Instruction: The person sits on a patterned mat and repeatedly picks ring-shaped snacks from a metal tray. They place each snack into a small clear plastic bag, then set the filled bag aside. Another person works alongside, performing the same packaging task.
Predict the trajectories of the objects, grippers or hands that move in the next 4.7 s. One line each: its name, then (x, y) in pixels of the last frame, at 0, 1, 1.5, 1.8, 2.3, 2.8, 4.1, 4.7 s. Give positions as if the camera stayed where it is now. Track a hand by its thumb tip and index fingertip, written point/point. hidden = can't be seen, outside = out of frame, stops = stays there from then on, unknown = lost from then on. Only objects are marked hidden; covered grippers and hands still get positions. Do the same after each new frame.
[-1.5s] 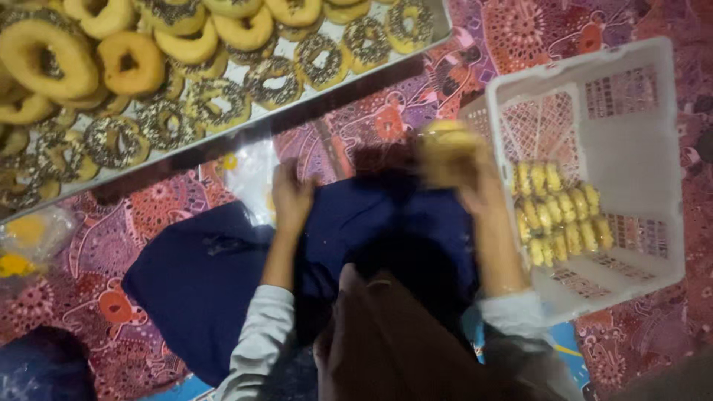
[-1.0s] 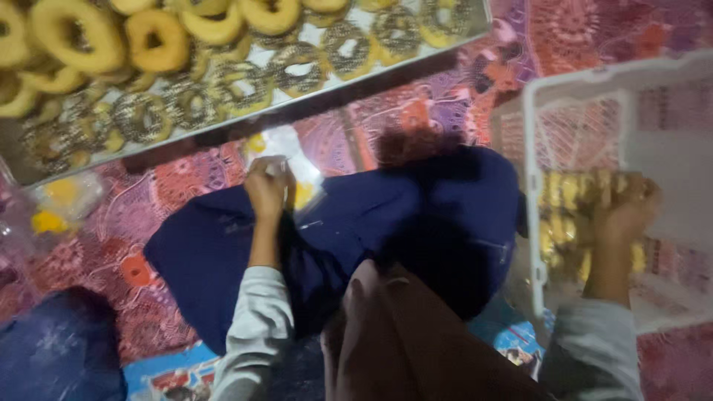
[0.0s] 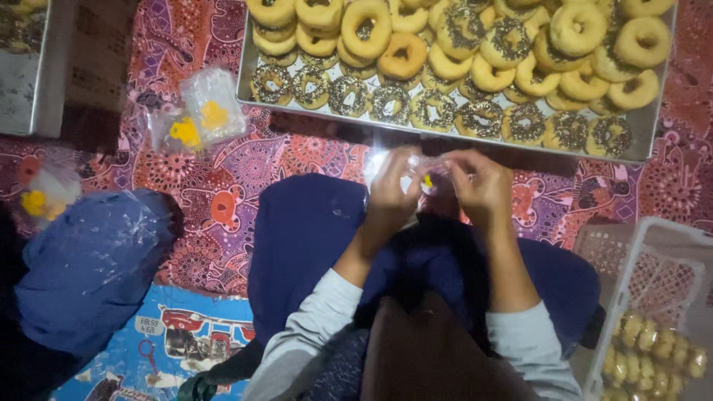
sprinkled donut 1: (460, 31) (460, 31) (460, 31) (461, 54) (381, 132) (326, 233) (322, 218) (441, 203)
clear bag with yellow logo 1: (427, 176) (418, 173) (355, 105) (345, 104) (364, 115) (330, 228) (323, 217) (441, 203)
left hand: (427, 177)/(419, 161) (414, 158)/(414, 154) (339, 91)/(334, 88) (309, 94)/(333, 90) (332, 115)/(364, 92) (317, 222)/(321, 215) (306, 231)/(308, 235) (394, 191)/(392, 179)
right hand: (449, 164)/(458, 148) (445, 171)/(436, 153) (440, 72)/(474, 49) (445, 87)/(479, 65) (369, 154)/(387, 117) (339, 225)/(334, 217) (356, 210)/(355, 213) (449, 191)/(450, 188)

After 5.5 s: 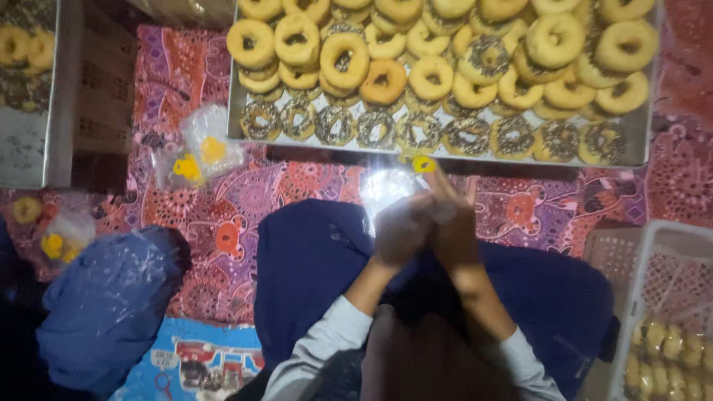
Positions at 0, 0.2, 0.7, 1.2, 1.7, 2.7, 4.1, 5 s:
sprinkled donut 2: (485, 59) (485, 59) (498, 60) (394, 173) (334, 242) (302, 267) (454, 216) (459, 221)
clear bag with yellow logo 2: (421, 173) (404, 167) (364, 122) (369, 150) (333, 235) (301, 263) (454, 216) (459, 221)
left hand: (428, 205)/(422, 193) (392, 161)/(380, 140) (341, 112)/(361, 112) (348, 134)/(366, 115) (352, 243)/(353, 232) (286, 253)/(290, 243) (394, 214)/(391, 209) (397, 196)/(392, 187)
right hand: (422, 202)/(428, 175) (418, 202)/(414, 191) (483, 85)/(523, 53) (392, 191)/(408, 154) (372, 232)/(364, 213) (339, 256)/(331, 230) (448, 220)/(462, 208) (403, 211)/(404, 193)

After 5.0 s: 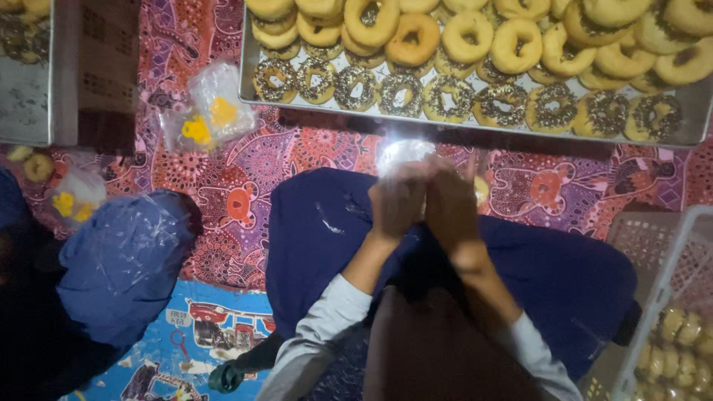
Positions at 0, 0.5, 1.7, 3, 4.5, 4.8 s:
sprinkled donut 1: hidden hidden hidden hidden (552, 258) (677, 292)
sprinkled donut 2: (478, 189) (478, 189) (478, 189) (478, 189) (569, 249) (688, 285)
sprinkled donut 3: (468, 37) (460, 48) (380, 149) (335, 254) (570, 239) (691, 278)
clear bag with yellow logo 1: hidden hidden hidden hidden (552, 258) (677, 292)
clear bag with yellow logo 2: (478, 189) (478, 189) (478, 189) (478, 189) (569, 249) (688, 285)
clear bag with yellow logo 3: (418, 176) (348, 123) (386, 150) (338, 249) (567, 239) (689, 278)
left hand: (414, 169)/(409, 159) (341, 112)/(336, 110) (423, 217)/(417, 190) (300, 244)/(291, 233) (424, 193)/(416, 188) (390, 188)/(390, 181)
right hand: (420, 185)/(421, 166) (434, 72)/(462, 44) (400, 172)/(407, 130) (341, 244)/(332, 230) (629, 245)/(643, 250) (707, 282)/outside

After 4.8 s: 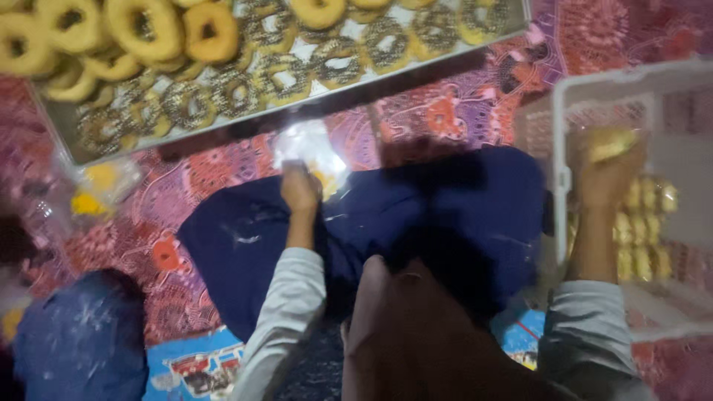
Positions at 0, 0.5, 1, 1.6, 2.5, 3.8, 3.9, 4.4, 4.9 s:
sprinkled donut 4: (317, 8) (317, 8) (317, 8) (317, 8) (249, 134) (233, 282) (255, 291) (217, 263) (346, 159)
clear bag with yellow logo 4: (312, 165) (312, 162) (298, 176) (255, 130) (251, 130) (240, 272) (259, 281) (225, 256) (346, 159)
left hand: (307, 172)/(303, 166) (326, 169)/(328, 163) (281, 165)/(267, 148) (238, 125)/(224, 118) (283, 171)/(247, 138) (214, 282)/(209, 269) (208, 278)/(219, 260) (213, 285)/(222, 286) (319, 179)/(308, 176)
right hand: (625, 139)/(646, 137) (533, 141)/(564, 112) (310, 174)/(298, 155) (284, 97)/(302, 94) (274, 163)/(266, 115) (265, 256)/(255, 244) (266, 251)/(259, 244) (243, 239)/(261, 241) (351, 147)/(353, 146)

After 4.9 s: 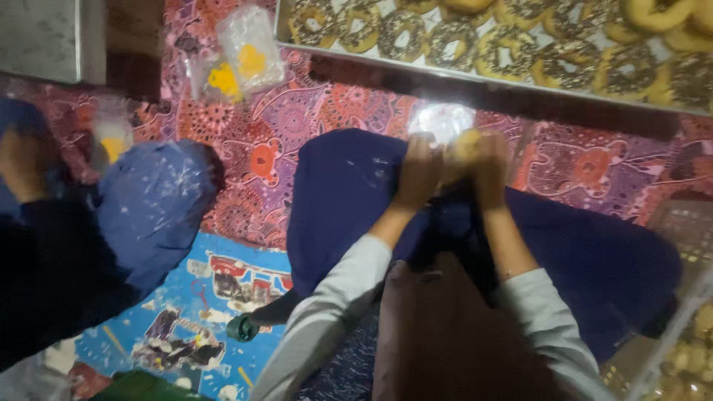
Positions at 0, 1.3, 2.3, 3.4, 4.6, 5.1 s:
sprinkled donut 4: (466, 150) hidden hidden hidden (464, 166) (464, 166)
sprinkled donut 5: outside outside (431, 64) (407, 118) (339, 187) (342, 194)
clear bag with yellow logo 4: (466, 150) hidden hidden hidden (464, 166) (464, 166)
clear bag with yellow logo 5: (437, 139) (459, 114) (338, 69) (389, 93) (342, 179) (343, 187)
left hand: (434, 155)/(426, 148) (439, 155)/(437, 156) (304, 68)/(322, 49) (378, 75)/(384, 62) (333, 175)/(332, 164) (323, 168)/(327, 160)
right hand: (480, 142)/(478, 143) (458, 137)/(457, 125) (432, 85)/(460, 18) (406, 145)/(418, 112) (355, 189)/(355, 184) (362, 165)/(364, 163)

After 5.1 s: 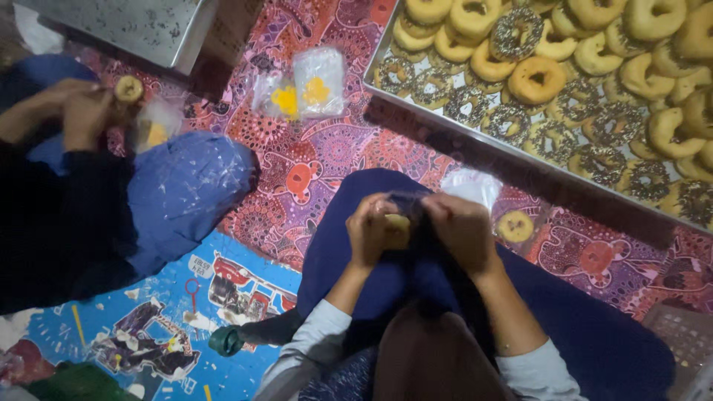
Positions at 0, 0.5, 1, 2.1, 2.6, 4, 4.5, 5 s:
sprinkled donut 5: (394, 229) (398, 235) (401, 240) (533, 225) hidden hidden (546, 210) hidden
sprinkled donut 6: (516, 33) (516, 33) (516, 33) (516, 33) (516, 33) (516, 33) (516, 33) (507, 78)
clear bag with yellow logo 5: (398, 223) (400, 218) (400, 231) (533, 224) hidden hidden (546, 210) hidden
clear bag with yellow logo 6: (470, 189) (470, 189) (470, 189) (484, 196) (517, 187) (534, 195) (466, 119) (401, 103)
left hand: (380, 202)/(384, 195) (395, 209)/(401, 205) (377, 221)/(368, 209) (488, 199)/(480, 186) (489, 191)/(487, 188) (486, 183)/(489, 178) (450, 129)/(435, 104) (376, 99)/(388, 89)
right hand: (425, 207)/(425, 205) (405, 214)/(399, 191) (406, 241)/(400, 222) (522, 226)/(532, 221) (514, 203)/(517, 193) (536, 197)/(536, 188) (469, 161)/(474, 134) (478, 103)/(522, 70)

